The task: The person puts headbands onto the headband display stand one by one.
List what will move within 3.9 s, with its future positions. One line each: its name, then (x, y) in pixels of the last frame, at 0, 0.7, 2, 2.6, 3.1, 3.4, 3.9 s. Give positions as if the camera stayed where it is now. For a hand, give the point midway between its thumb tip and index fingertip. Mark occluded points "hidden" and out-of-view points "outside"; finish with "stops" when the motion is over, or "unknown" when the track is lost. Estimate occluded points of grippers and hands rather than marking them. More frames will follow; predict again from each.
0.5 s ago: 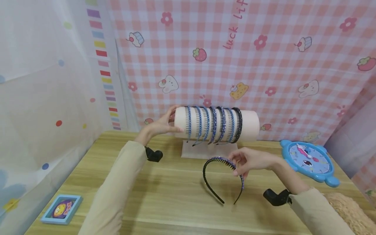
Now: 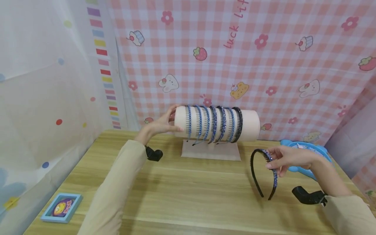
black headband with blue rhinestones: (267, 166) (266, 127) (256, 125) (255, 124) (249, 124) stops
right hand: (261, 155) (254, 132) (248, 121) (248, 121) (242, 120) stops

